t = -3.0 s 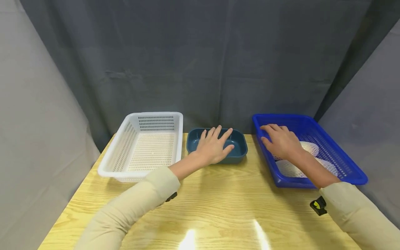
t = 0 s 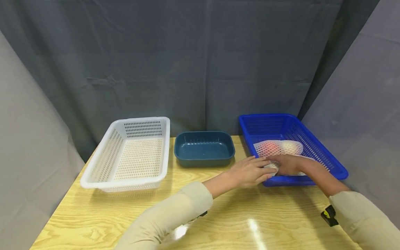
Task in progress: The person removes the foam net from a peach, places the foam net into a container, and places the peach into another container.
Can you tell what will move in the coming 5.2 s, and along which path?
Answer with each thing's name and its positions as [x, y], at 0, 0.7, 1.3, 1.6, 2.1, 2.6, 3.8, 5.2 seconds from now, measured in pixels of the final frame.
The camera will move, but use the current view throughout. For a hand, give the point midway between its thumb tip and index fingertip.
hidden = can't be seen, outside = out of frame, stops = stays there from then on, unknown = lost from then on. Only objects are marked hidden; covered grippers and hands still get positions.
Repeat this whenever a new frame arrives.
pale yellow peach: [274, 168] [274, 166] [274, 165] [276, 163] [277, 160] [277, 156] [278, 149] [262, 144]
white foam net: [274, 168] [273, 167] [273, 165] [275, 164] [276, 161] [276, 158] [276, 151] [261, 145]
left hand: [277, 172] [276, 174] [274, 174] [275, 174] [276, 174] [277, 174] [277, 173] [247, 159]
right hand: [272, 166] [270, 166] [270, 164] [271, 163] [275, 160] [275, 156] [276, 148] [261, 143]

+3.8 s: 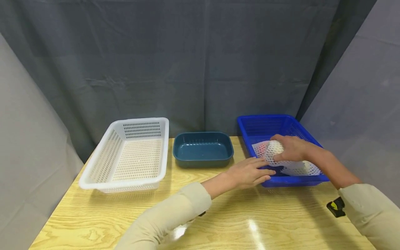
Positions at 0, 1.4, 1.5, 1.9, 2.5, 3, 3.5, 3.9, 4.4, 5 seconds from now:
pale yellow peach: [276, 149] [261, 145] [258, 144] [247, 146] [238, 155] [233, 160] [227, 167] [223, 170] [217, 175] [212, 180]
white foam net: [274, 151] [259, 145] [257, 145] [246, 147] [237, 156] [231, 161] [225, 167] [221, 171] [215, 176] [210, 181]
left hand: [276, 174] [246, 160] [244, 159] [233, 157] [223, 159] [217, 163] [212, 166] [209, 170] [206, 173] [203, 176]
right hand: [274, 149] [260, 144] [258, 144] [248, 147] [239, 153] [233, 158] [229, 164] [225, 168] [218, 173] [215, 178]

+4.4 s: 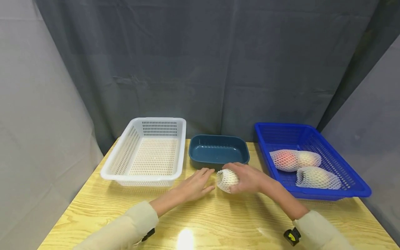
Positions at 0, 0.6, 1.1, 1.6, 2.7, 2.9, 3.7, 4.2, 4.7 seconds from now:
pale yellow peach: [231, 180] [225, 185] [224, 186] [229, 187] stops
white foam net: [229, 181] [224, 185] [223, 187] [228, 187] stops
left hand: [220, 176] [217, 180] [214, 181] [214, 180] [202, 183] [201, 183] [206, 184] [212, 183] [215, 178]
right hand: [233, 177] [228, 183] [226, 182] [230, 183] [244, 188] [247, 189] [237, 186] [231, 187] [233, 185]

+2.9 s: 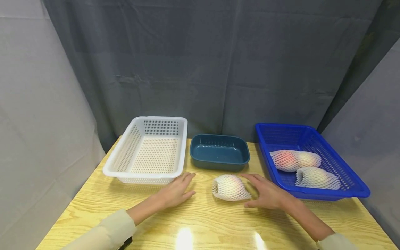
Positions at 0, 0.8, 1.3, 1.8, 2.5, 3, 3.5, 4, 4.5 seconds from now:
pale yellow peach: [230, 188] [230, 188] [229, 188] [230, 186] [231, 177] [230, 174] [227, 174] [220, 175] [211, 164]
white foam net: [231, 188] [231, 188] [227, 188] [229, 186] [230, 177] [229, 174] [227, 175] [223, 174] [222, 164]
left hand: [201, 181] [206, 183] [212, 182] [216, 177] [218, 169] [220, 172] [225, 174] [225, 175] [217, 164]
right hand: [246, 188] [237, 185] [231, 186] [233, 184] [234, 176] [233, 173] [231, 172] [225, 172] [227, 163]

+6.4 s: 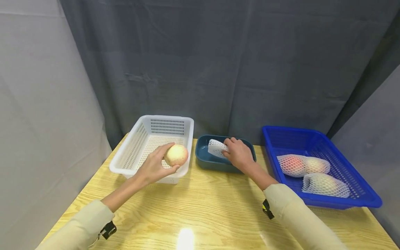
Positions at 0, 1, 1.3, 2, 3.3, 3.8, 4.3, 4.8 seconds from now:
pale yellow peach: [177, 156] [168, 155] [167, 156] [166, 154] [167, 152] [170, 156] [175, 160] [175, 164]
white foam net: [218, 149] [209, 154] [209, 153] [217, 155] stops
left hand: [183, 155] [176, 154] [175, 154] [174, 153] [174, 151] [178, 155] [182, 160] [182, 164]
right hand: [228, 149] [218, 153] [216, 152] [202, 154] [185, 169] stops

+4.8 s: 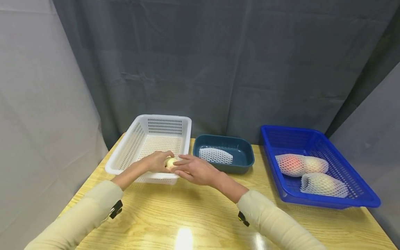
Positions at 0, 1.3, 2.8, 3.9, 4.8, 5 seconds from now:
left hand: [180, 165] [178, 161] [199, 142] [223, 154] [243, 165] [246, 166]
right hand: [182, 171] [182, 170] [209, 153] unknown

